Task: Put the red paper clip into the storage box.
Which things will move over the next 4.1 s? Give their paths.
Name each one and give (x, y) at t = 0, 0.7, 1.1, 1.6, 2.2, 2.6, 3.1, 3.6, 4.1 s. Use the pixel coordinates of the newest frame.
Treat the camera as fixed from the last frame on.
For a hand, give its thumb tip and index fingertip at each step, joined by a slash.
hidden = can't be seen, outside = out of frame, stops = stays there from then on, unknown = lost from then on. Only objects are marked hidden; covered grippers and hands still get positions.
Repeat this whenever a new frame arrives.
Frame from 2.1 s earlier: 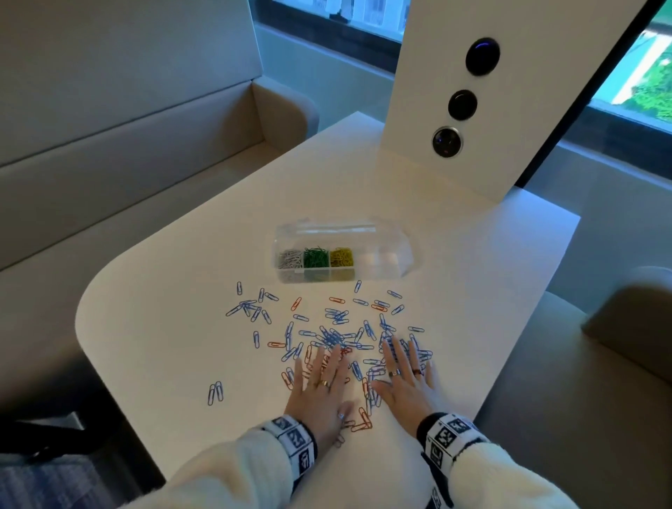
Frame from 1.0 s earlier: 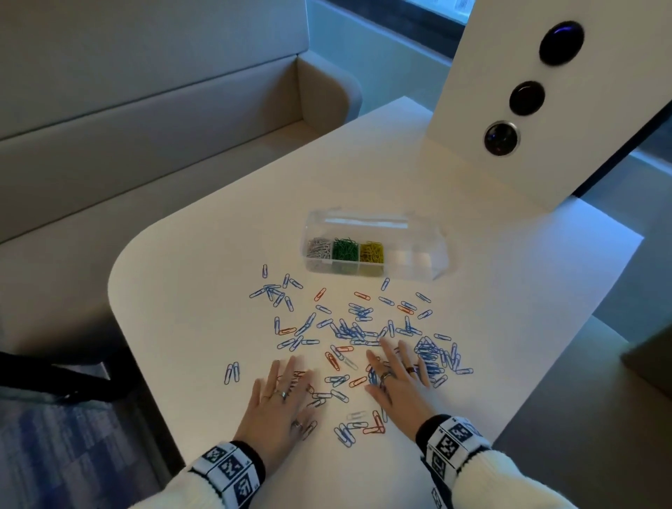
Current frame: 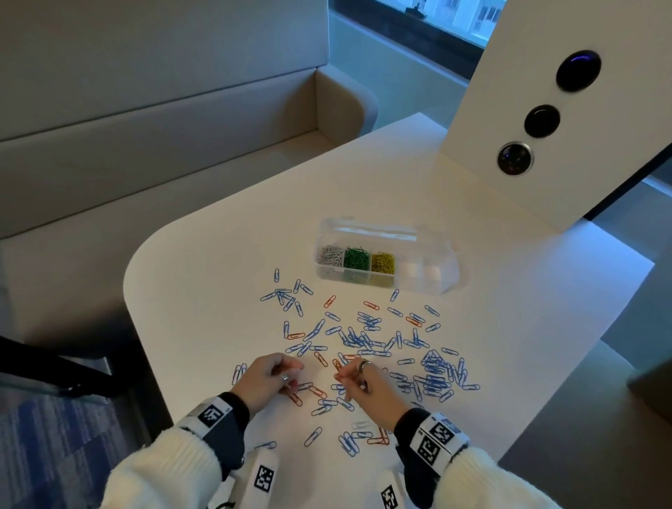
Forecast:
bunch of red paper clips: hidden hidden hidden (248, 379) (244, 373) (253, 370) (262, 365) hidden hidden
left hand: (294, 371)/(301, 370) (295, 400)/(300, 390) (274, 379)/(276, 383) (259, 355)/(284, 349) (254, 344)/(278, 346) (262, 346)/(284, 345) (270, 341)/(293, 340) (268, 320)/(280, 327) (301, 330)/(295, 330)
right hand: (343, 377)/(338, 379) (312, 386)/(321, 379) (340, 351)/(340, 359) (326, 337)/(321, 350) (318, 352)/(327, 357) (325, 348)/(332, 344) (298, 351)/(304, 354) (329, 302)/(318, 297) (328, 308)/(335, 308)

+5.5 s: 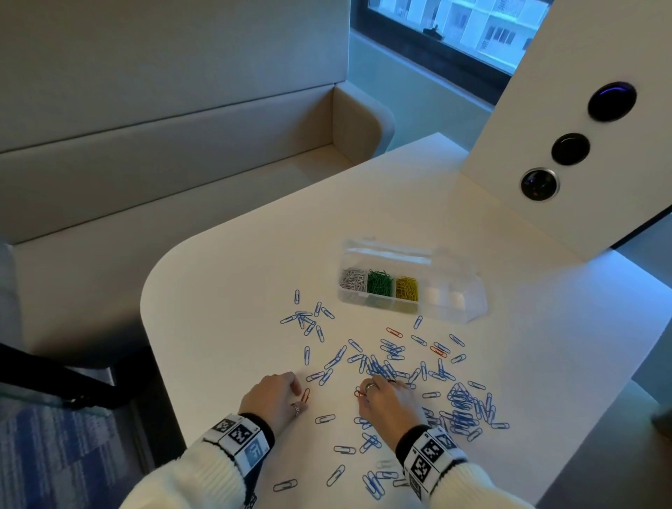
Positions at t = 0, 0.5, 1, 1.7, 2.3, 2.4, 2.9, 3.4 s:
left hand: (308, 394)/(301, 386) (301, 381)/(290, 380) (305, 379)/(291, 386) (258, 480)/(253, 455) (287, 405)/(288, 398) (304, 396)/(305, 381) (379, 335)/(395, 333) (396, 336)/(393, 334)
right hand: (364, 432)/(371, 421) (379, 367)/(372, 373) (382, 384)/(382, 391) (401, 405)/(383, 409) (382, 384)/(387, 386) (379, 382)/(385, 384) (452, 371)/(459, 378) (403, 398)/(404, 395)

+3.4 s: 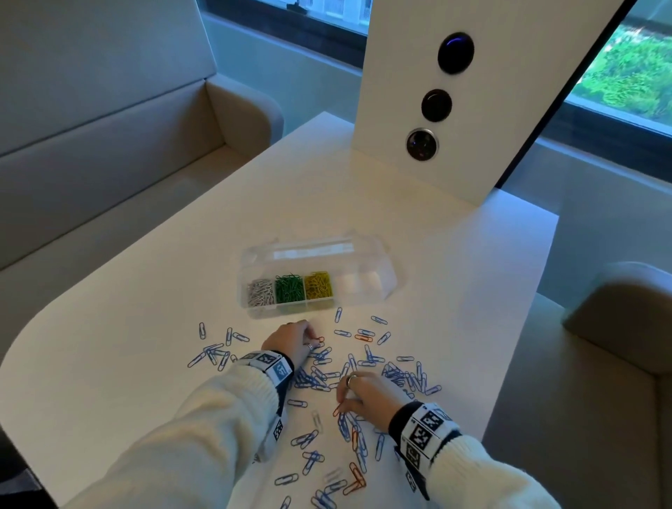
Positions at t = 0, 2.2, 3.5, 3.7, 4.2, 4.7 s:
bunch of red paper clips: hidden hidden (290, 395) (284, 401) (273, 432) hidden
left hand: (317, 338)/(315, 336) (345, 380)/(367, 377) (297, 369)/(320, 366) (290, 373)/(312, 371) (281, 400)/(303, 400) (311, 414)/(326, 434)
right hand: (335, 401)/(338, 397) (311, 375)/(312, 362) (372, 340)/(377, 337) (377, 378)/(364, 380) (342, 496)/(355, 474) (344, 483)/(354, 488)

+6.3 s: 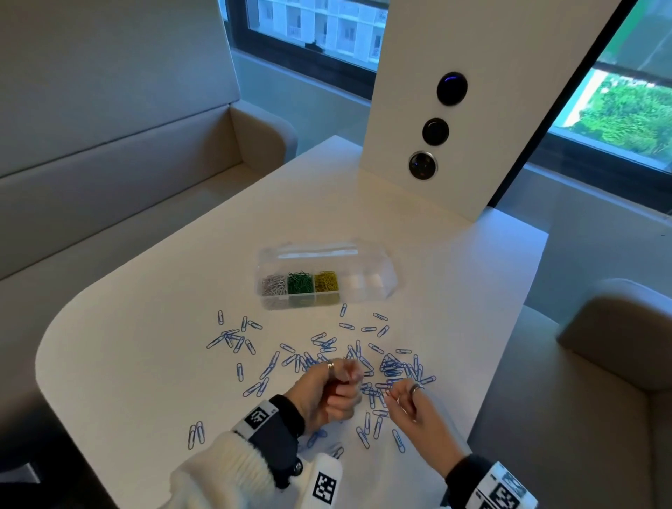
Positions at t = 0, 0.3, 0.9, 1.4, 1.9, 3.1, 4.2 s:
bunch of red paper clips: (332, 388) (334, 376) (342, 312) (346, 279) stops
left hand: (357, 384)/(353, 379) (348, 364)/(350, 366) (354, 313)/(370, 314) (340, 269)/(356, 264) (340, 251)/(356, 259) (323, 397)/(331, 393) (283, 398)/(295, 393)
right hand: (384, 398)/(401, 412) (367, 373)/(389, 386) (331, 322)/(327, 316) (374, 288)/(371, 271) (373, 306)/(369, 289) (320, 456)/(337, 453) (347, 411)/(353, 408)

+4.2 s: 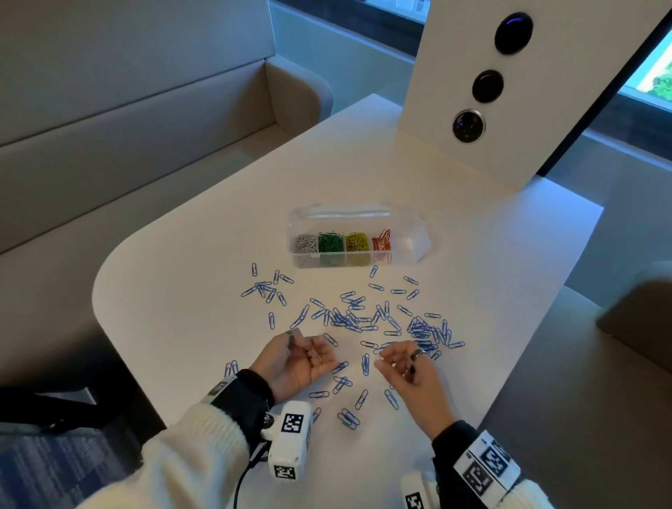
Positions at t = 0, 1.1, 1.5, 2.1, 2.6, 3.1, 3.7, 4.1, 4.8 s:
bunch of white paper clips: (312, 355) (278, 352) (261, 321) (201, 297) (189, 297) (191, 318) (255, 308) (279, 285) (353, 247)
left hand: (313, 344)/(325, 341) (291, 324)/(309, 333) (257, 298)/(287, 303) (185, 272)/(224, 273) (175, 273)/(212, 271) (182, 300)/(214, 294) (254, 292)/(276, 290) (280, 268)/(299, 270) (353, 230)/(373, 232)
right hand: (375, 362)/(381, 360) (407, 340)/(431, 317) (385, 311)/(404, 287) (263, 305)/(270, 275) (232, 370)/(225, 335) (267, 474)/(233, 450) (384, 430)/(368, 383) (399, 363)/(417, 369) (412, 259)/(412, 242)

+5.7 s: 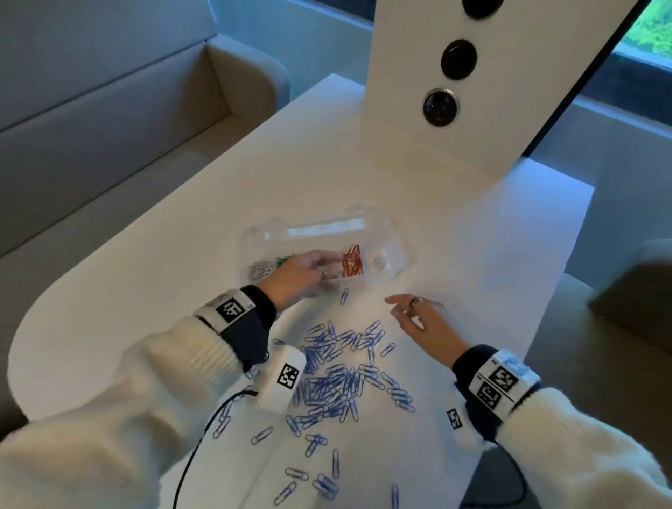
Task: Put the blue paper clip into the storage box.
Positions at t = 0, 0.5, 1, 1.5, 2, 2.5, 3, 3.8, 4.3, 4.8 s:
bunch of blue paper clips: hidden (318, 388) (318, 388) (315, 382) (301, 385) (290, 386) (303, 366) (228, 366) (204, 379) (236, 383)
small bunch of blue paper clips: hidden hidden hidden hidden hidden hidden hidden (281, 401) (312, 406) (316, 394)
left hand: (338, 267)/(345, 260) outside (229, 346)/(199, 322) (300, 409)/(266, 345) (270, 378)/(263, 350) (260, 370)/(273, 358) (261, 352)/(277, 347) (228, 342)/(243, 337) (206, 353)/(223, 350) (241, 357)/(259, 356)
right hand: (397, 311)/(385, 303) outside (371, 375)/(400, 342) (339, 419)/(375, 349) (306, 414)/(294, 350) (297, 380)/(296, 370) (292, 371)/(289, 366) (274, 383)/(282, 329) (334, 448)/(290, 406) (311, 398)/(306, 387)

